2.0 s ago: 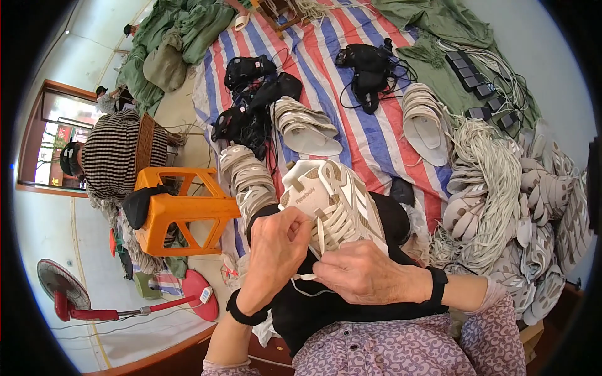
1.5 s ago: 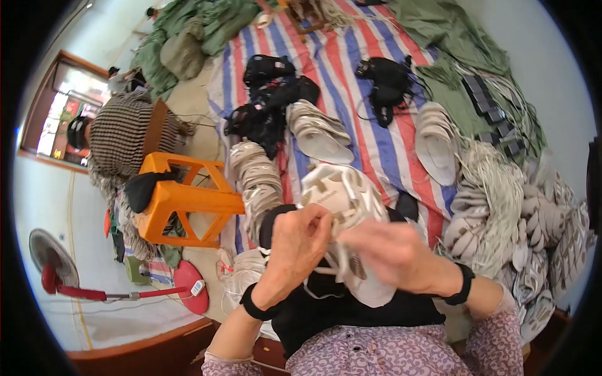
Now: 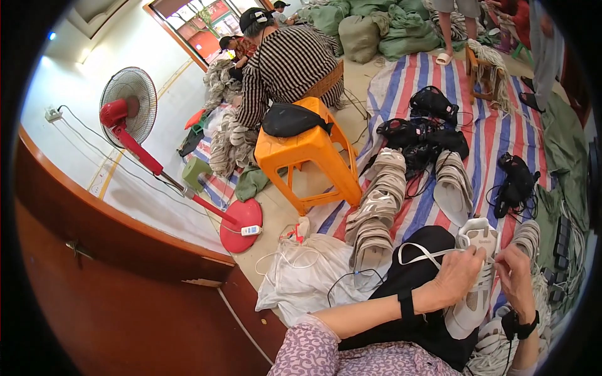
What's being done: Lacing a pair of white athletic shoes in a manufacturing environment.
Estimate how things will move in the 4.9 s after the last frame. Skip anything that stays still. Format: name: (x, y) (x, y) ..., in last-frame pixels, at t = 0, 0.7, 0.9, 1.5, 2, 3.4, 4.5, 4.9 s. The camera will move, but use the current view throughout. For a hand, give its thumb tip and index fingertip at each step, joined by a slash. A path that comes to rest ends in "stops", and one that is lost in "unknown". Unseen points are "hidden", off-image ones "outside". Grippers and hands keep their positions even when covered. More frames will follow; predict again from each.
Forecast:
flat white shoelace: (482, 268) (477, 263) (473, 265) (479, 266) (487, 270) (473, 271) (463, 279) (464, 277)
left hand: (475, 261)/(477, 254) (371, 223)/(375, 224) (349, 232)/(344, 241) (299, 203)/(303, 205) (212, 182)/(217, 174) (450, 262)/(447, 268) (451, 259)/(449, 262) (452, 258)/(448, 252)
right hand: (501, 266)/(501, 260) (580, 259)/(580, 245) unknown

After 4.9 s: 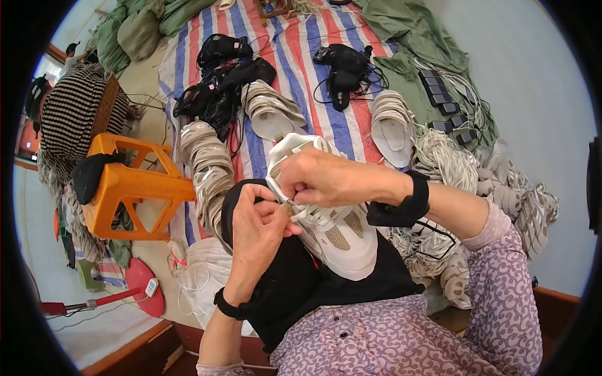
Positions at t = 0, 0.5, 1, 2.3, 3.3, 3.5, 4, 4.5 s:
white and beige sneaker upper: (329, 216) (329, 206) (331, 212) (324, 203) (321, 204) (318, 204) (324, 201) (324, 200)
flat white shoelace: (315, 212) (324, 193) (328, 196) (318, 193) (315, 192) (312, 193) (317, 190) (318, 190)
left hand: (283, 204)/(274, 200) (286, 173)/(289, 168) (320, 175)/(322, 166) (180, 196)/(182, 194) (110, 268)/(107, 262) (229, 249)/(219, 235) (291, 227)/(287, 222) (277, 189)/(280, 174)
right hand: (301, 197)/(300, 191) (344, 116)/(348, 111) (346, 166)/(345, 169) (350, 158)/(349, 148) (342, 118)/(345, 125) (338, 114)/(339, 122) (378, 85)/(367, 91) (370, 96)/(362, 88)

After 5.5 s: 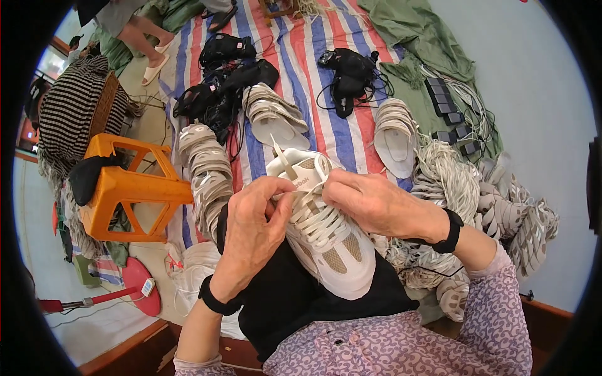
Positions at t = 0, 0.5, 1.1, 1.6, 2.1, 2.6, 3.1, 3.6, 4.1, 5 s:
left hand: (286, 197)/(290, 190) (286, 198)/(286, 189) (290, 196)/(288, 191) (294, 202)/(294, 193) (267, 202)/(275, 193) (246, 225)/(248, 238) (116, 258)/(121, 244) (67, 324)/(53, 298) unknown
right hand: (341, 208)/(337, 200) (334, 204)/(330, 190) (331, 202)/(336, 197) (337, 220)/(337, 213) (336, 199)/(337, 191) (322, 188)/(319, 182) (349, 169)/(342, 162) (425, 100)/(413, 96) (432, 149)/(428, 145) (336, 179)/(334, 175)

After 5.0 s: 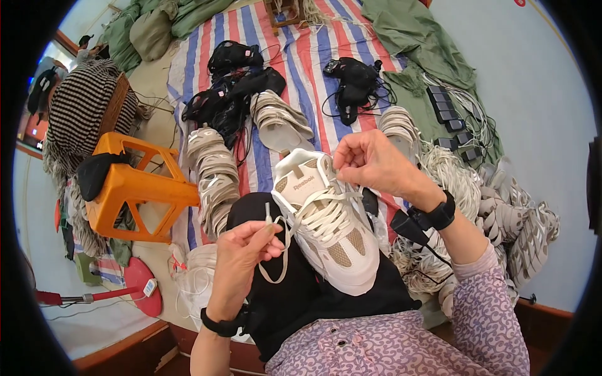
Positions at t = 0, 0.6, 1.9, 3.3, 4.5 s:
left hand: (268, 226)/(279, 228) (289, 216)/(294, 226) (285, 203)/(287, 195) (296, 199)/(304, 200) (285, 186)/(283, 204)
right hand: (341, 177)/(339, 174) (324, 179)/(322, 173) (391, 81)/(396, 87) (368, 80)/(357, 80) (377, 80)/(368, 80)

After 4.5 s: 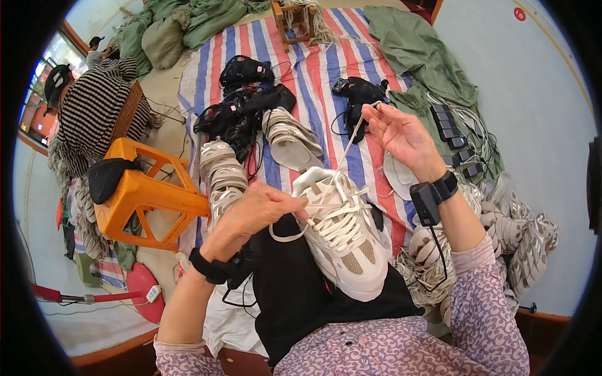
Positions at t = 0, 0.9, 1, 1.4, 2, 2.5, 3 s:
left hand: (305, 201)/(301, 217) (310, 213)/(316, 203) (321, 213)/(329, 203) (329, 200)/(332, 189) (332, 199)/(329, 198) (278, 190)/(278, 189) (187, 238)/(187, 237)
right hand: (387, 105)/(379, 105) (398, 68)/(391, 69) (381, 101)/(376, 101) (356, 197)/(355, 195) (349, 218)/(349, 204) (348, 194)/(348, 191) (356, 196)/(349, 194)

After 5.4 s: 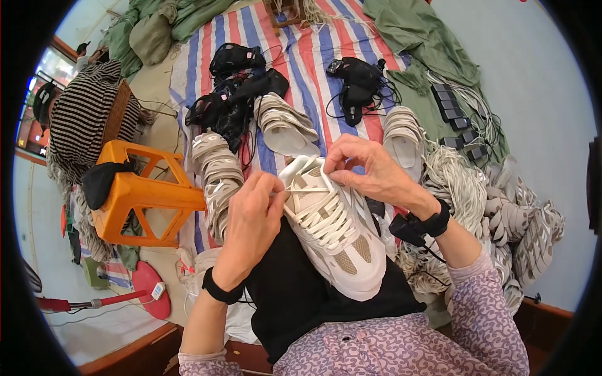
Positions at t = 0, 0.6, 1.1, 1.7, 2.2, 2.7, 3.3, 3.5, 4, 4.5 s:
white and beige sneaker upper: (332, 228) (333, 236) (331, 235) (330, 235) (326, 231) (331, 248) (333, 226) (334, 225) (334, 231) (333, 230)
flat white shoelace: (323, 214) (318, 222) (319, 221) (321, 221) (317, 213) (324, 227) (329, 210) (330, 210) (330, 218) (329, 218)
left hand: (283, 193)/(280, 189) (261, 179)/(260, 173) (263, 181)/(261, 177) (268, 184)/(267, 181) (234, 207)/(235, 222) (80, 262)/(90, 269) (269, 235)/(277, 233) (286, 222)/(294, 226) (289, 216)/(285, 226) (288, 214)/(283, 223)
right hand: (333, 177)/(328, 171) (309, 205)/(294, 199) (309, 201)/(297, 195) (317, 195)/(305, 186) (330, 181)/(329, 176) (421, 89)/(413, 84) (468, 138)/(461, 131) (447, 160)/(444, 158) (367, 175)/(370, 180) (343, 183)/(350, 187)

